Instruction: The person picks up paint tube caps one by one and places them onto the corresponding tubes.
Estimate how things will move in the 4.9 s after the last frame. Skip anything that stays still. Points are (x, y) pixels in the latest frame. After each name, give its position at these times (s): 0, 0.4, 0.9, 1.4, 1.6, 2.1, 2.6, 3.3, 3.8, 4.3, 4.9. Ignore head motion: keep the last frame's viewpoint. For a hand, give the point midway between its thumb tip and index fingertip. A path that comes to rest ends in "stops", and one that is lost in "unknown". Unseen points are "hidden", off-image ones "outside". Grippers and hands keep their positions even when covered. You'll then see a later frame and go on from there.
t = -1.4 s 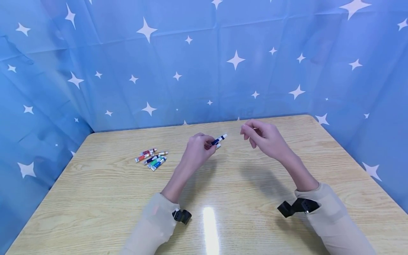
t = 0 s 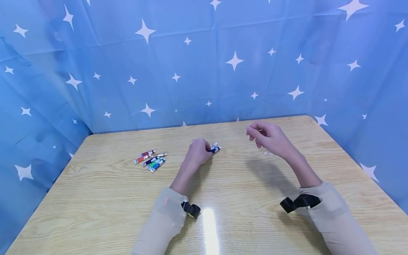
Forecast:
bright blue paint tube: (157, 165) (157, 165) (157, 165) (157, 165) (157, 165) (157, 165) (157, 165) (161, 164) (161, 165) (164, 162) (170, 157)
small white tube cap: hidden (271, 154) (271, 154) (271, 154) (271, 154) (271, 154) (271, 154) (271, 153) (270, 154) (268, 149) (264, 144)
left hand: (217, 153) (215, 153) (209, 151) (197, 152) (193, 152) (181, 155) (170, 157) (163, 165) (164, 167) (167, 165) (175, 160)
right hand: (253, 133) (254, 135) (258, 134) (267, 137) (270, 139) (273, 145) (275, 150) (275, 153) (276, 154) (275, 151) (270, 144)

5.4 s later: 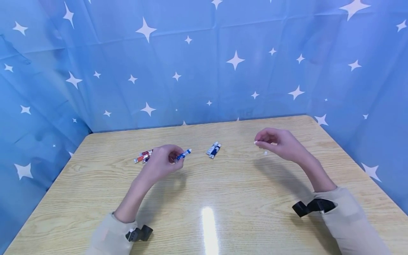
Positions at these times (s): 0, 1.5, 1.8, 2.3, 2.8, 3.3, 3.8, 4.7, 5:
bright blue paint tube: (183, 155) (222, 155) (223, 155) (224, 157) (225, 158) (223, 155) (223, 157) stops
small white tube cap: (256, 142) (234, 151) (234, 150) (234, 152) (237, 154) (234, 150) (235, 151) hidden hidden
left hand: (188, 159) (227, 160) (228, 160) (229, 161) (231, 161) (229, 159) (229, 160) (232, 160) (232, 159)
right hand: (262, 143) (241, 152) (240, 152) (240, 153) (244, 154) (242, 151) (241, 155) (245, 156) (246, 156)

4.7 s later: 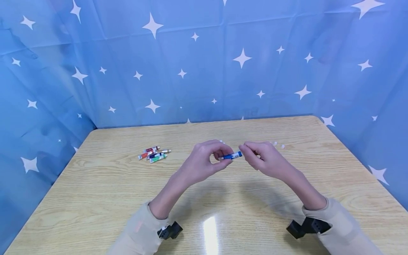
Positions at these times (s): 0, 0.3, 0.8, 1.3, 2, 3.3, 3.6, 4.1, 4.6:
bright blue paint tube: (232, 156) (233, 156) (231, 155) (225, 145) (218, 139) (212, 145) stops
small white tube cap: hidden hidden (242, 153) (234, 141) (226, 134) (217, 141) stops
left hand: (238, 159) (238, 158) (236, 158) (230, 148) (224, 141) (213, 147) (213, 146) (204, 146) (191, 150)
right hand: (251, 156) (252, 156) (251, 156) (249, 151) (259, 143) (268, 138) (270, 138) (272, 138) (274, 145)

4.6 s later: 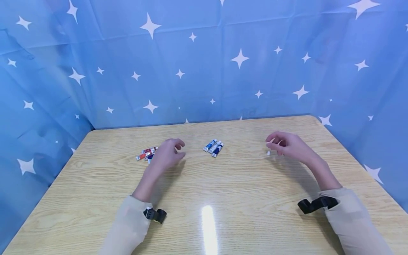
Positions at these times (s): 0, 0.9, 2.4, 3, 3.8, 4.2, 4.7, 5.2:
green paint tube: (158, 158) (160, 156) (165, 160) (175, 160) (195, 158) (206, 157) (219, 156) (223, 156)
small white tube cap: (268, 153) (267, 152) hidden hidden (245, 149) (237, 152) (234, 153) (232, 154)
left hand: (189, 150) (167, 156) (167, 164) (177, 164) (198, 163) (209, 162) (222, 161) (225, 163)
right hand: (272, 144) (273, 152) (273, 150) (266, 145) (251, 150) (244, 154) (242, 155) (240, 156)

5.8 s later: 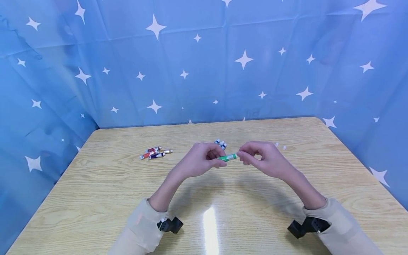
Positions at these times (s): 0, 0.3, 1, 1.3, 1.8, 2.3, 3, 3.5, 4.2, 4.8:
green paint tube: (228, 158) (229, 159) (228, 156) (228, 156) (230, 156) (231, 153) (232, 149) (223, 138) (206, 132) (207, 139)
small white tube cap: (238, 155) (239, 157) (238, 153) (238, 155) (239, 153) (241, 151) (242, 148) (231, 134) (212, 128) (213, 136)
left hand: (230, 163) (231, 163) (230, 161) (231, 162) (232, 161) (234, 158) (233, 151) (223, 141) (206, 135) (207, 141)
right hand: (244, 157) (247, 158) (244, 155) (244, 156) (245, 155) (248, 153) (249, 149) (253, 142) (261, 137) (269, 133)

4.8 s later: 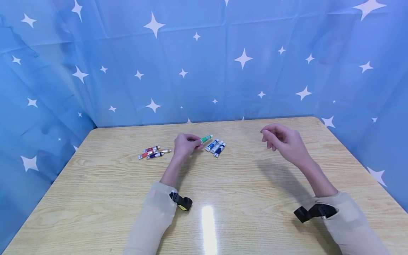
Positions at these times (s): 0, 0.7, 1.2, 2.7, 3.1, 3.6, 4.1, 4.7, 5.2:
dark purple paint tube: (156, 155) (156, 155) (156, 155) hidden hidden (158, 157) (157, 159) (161, 159) (170, 154)
small white tube cap: (283, 148) (283, 148) (283, 148) (283, 148) (283, 148) (281, 148) (281, 149) (280, 146) (277, 140)
left hand: (206, 141) (208, 144) (205, 145) (179, 151) (171, 152) (164, 156) (161, 160) (166, 160) (176, 157)
right hand: (268, 133) (271, 132) (274, 132) (288, 140) (287, 144) (286, 147) (287, 149) (287, 145) (282, 139)

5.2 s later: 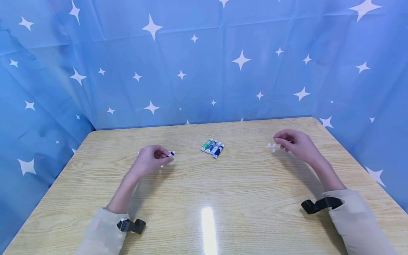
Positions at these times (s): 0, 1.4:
dark purple paint tube: (169, 156) (200, 161)
small white tube cap: (275, 140) (242, 149)
left hand: (175, 158) (208, 164)
right hand: (280, 139) (248, 150)

